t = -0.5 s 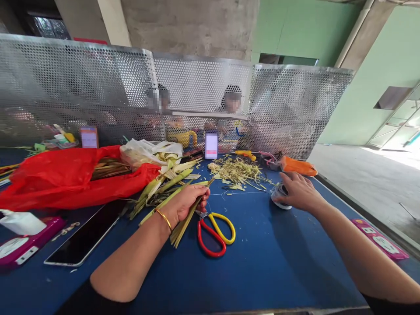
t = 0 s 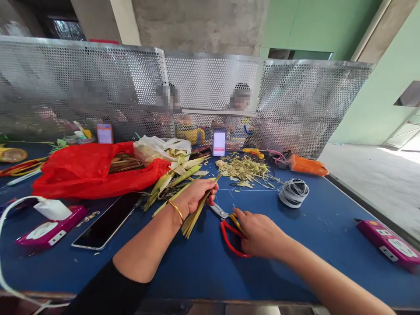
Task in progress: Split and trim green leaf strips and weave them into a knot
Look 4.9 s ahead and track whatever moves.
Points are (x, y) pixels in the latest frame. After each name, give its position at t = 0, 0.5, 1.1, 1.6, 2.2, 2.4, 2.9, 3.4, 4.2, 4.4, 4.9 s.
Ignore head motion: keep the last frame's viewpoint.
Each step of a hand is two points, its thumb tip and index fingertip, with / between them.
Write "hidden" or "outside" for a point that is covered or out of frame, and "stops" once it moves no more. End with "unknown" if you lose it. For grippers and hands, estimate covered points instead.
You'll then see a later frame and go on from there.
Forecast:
bundle of green leaf strips: (198, 210) (199, 211) (200, 211) (202, 213) (210, 215) (209, 214) (225, 200) (226, 195) (225, 191) (227, 189) (230, 192)
red and yellow handled scissors: (230, 227) (280, 242) (265, 218) (276, 236) (270, 230) stops
left hand: (218, 184)/(217, 189) (219, 185)/(218, 188) (221, 187)/(220, 191) (224, 189)/(222, 193) (229, 190)/(231, 196) (227, 188)/(231, 193) (230, 197)/(229, 206) (231, 190)/(231, 200) (228, 189)/(231, 196) stops
right hand: (248, 240)/(234, 215) (279, 241)/(279, 252) (259, 204)/(261, 220) (273, 223)/(274, 225) (234, 191)/(238, 197) (237, 188)/(242, 194) (245, 187)/(246, 192) (235, 193)/(239, 199) (232, 197)/(236, 205) (233, 199)/(233, 206) (230, 212)/(229, 222)

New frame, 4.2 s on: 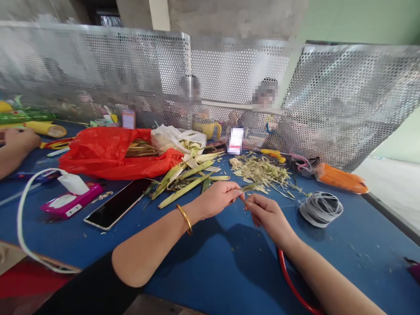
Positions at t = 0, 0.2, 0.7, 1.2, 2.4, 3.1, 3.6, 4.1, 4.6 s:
bundle of green leaf strips: (238, 194) (239, 192) (242, 196) (251, 202) (245, 190) (194, 207) (218, 216) (212, 228) (221, 220)
left hand: (242, 193)/(243, 202) (239, 193)/(239, 200) (239, 194)/(240, 203) (247, 202)/(247, 211) (240, 192)/(241, 201) (238, 219)/(240, 228) (246, 197)/(240, 204) (244, 200)/(242, 205) (242, 194)/(243, 197)
right hand: (245, 202)/(249, 212) (246, 206)/(245, 213) (241, 220)/(238, 232) (262, 189)/(267, 199) (254, 195)/(253, 203) (247, 206)/(253, 216) (252, 196)/(252, 201) (246, 199)/(247, 212) (246, 199)/(247, 203)

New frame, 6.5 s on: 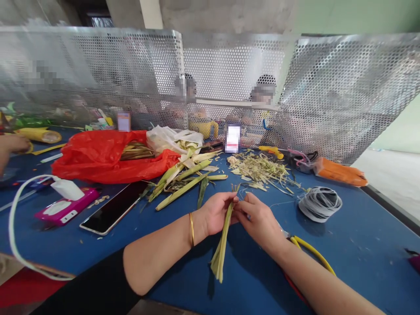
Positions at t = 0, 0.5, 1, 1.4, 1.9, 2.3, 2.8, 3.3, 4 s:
bundle of green leaf strips: (224, 234) (222, 231) (220, 237) (221, 232) (220, 232) (220, 232) (237, 243) (249, 255) (247, 252)
left hand: (236, 194)/(236, 199) (241, 197)/(242, 200) (244, 203)/(242, 200) (240, 200)/(241, 201) (241, 202)/(240, 207) (237, 201)/(237, 206) (241, 199)/(241, 203) stops
right hand: (238, 209)/(236, 216) (250, 196)/(254, 202) (248, 197)/(252, 203) (245, 198)/(247, 198) (244, 197)/(245, 204) (243, 197)/(244, 204) (243, 200)/(245, 206) (243, 204)/(248, 210) (243, 200)/(253, 207)

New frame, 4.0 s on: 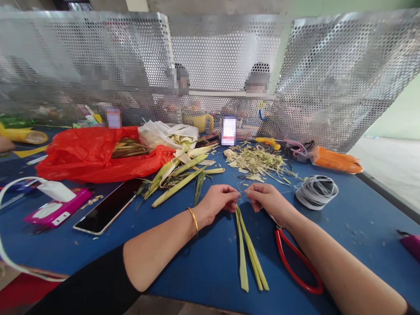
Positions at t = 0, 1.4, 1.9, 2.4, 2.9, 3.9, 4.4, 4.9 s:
bundle of green leaf strips: (245, 243) (245, 255) stops
left hand: (240, 194)/(239, 197) (246, 205)/(248, 211) (248, 207)/(248, 212) (248, 207)/(249, 212) (245, 207)/(249, 211) (243, 213)/(249, 218) (249, 206)/(249, 216) (248, 206)/(248, 206)
right hand: (241, 192)/(251, 199) (250, 187)/(247, 187) (255, 223)/(253, 229) (258, 229)/(257, 233) (257, 210)/(255, 210) (247, 200)/(247, 203) (249, 206)/(248, 207) (249, 214)/(254, 220)

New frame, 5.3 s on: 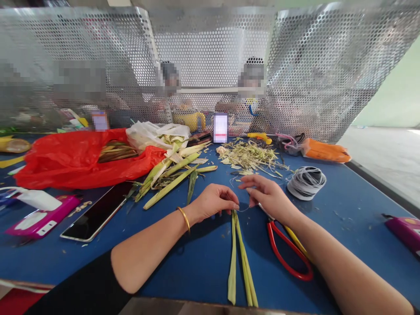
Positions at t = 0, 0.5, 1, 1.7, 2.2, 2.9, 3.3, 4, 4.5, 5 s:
bundle of green leaf strips: (238, 250) (217, 241) (217, 242) (219, 242) (221, 233) (222, 231) (220, 236) (216, 236) (218, 239) (217, 243)
left hand: (240, 208)/(238, 205) (230, 200)/(234, 201) (232, 203)/(232, 201) (233, 199)/(232, 201) (232, 194)/(231, 198) (226, 188)/(224, 193) (233, 189)/(226, 196) (232, 188)/(225, 197) (239, 204)/(238, 204) (239, 196)/(238, 198)
right hand: (245, 195)/(238, 187) (238, 202)/(230, 199) (238, 202)/(232, 199) (239, 204)/(232, 206) (237, 195)/(239, 198) (234, 195)/(240, 201) (236, 199)/(240, 205) (237, 200)/(241, 205) (237, 196)/(233, 194) (238, 199)/(238, 205)

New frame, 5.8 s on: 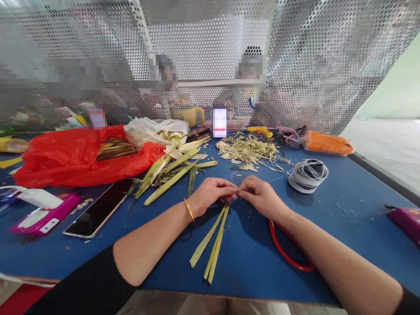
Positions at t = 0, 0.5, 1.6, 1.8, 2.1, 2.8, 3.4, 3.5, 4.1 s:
bundle of green leaf strips: (217, 234) (218, 234) (216, 232) (216, 232) (214, 234) (223, 227) (224, 222) (224, 225) (224, 226)
left hand: (239, 190)/(239, 191) (240, 196)/(236, 194) (236, 196)/(234, 191) (233, 196)/(233, 192) (230, 190)/(235, 189) (234, 187)/(234, 190) (227, 181)/(224, 186) stops
right hand: (239, 192)/(241, 198) (243, 191)/(235, 179) (239, 193)/(235, 189) (239, 193)/(236, 189) (237, 193)/(234, 189) (240, 188)/(240, 194) (235, 187)/(239, 195) (235, 187)/(240, 195) (235, 191)/(241, 199)

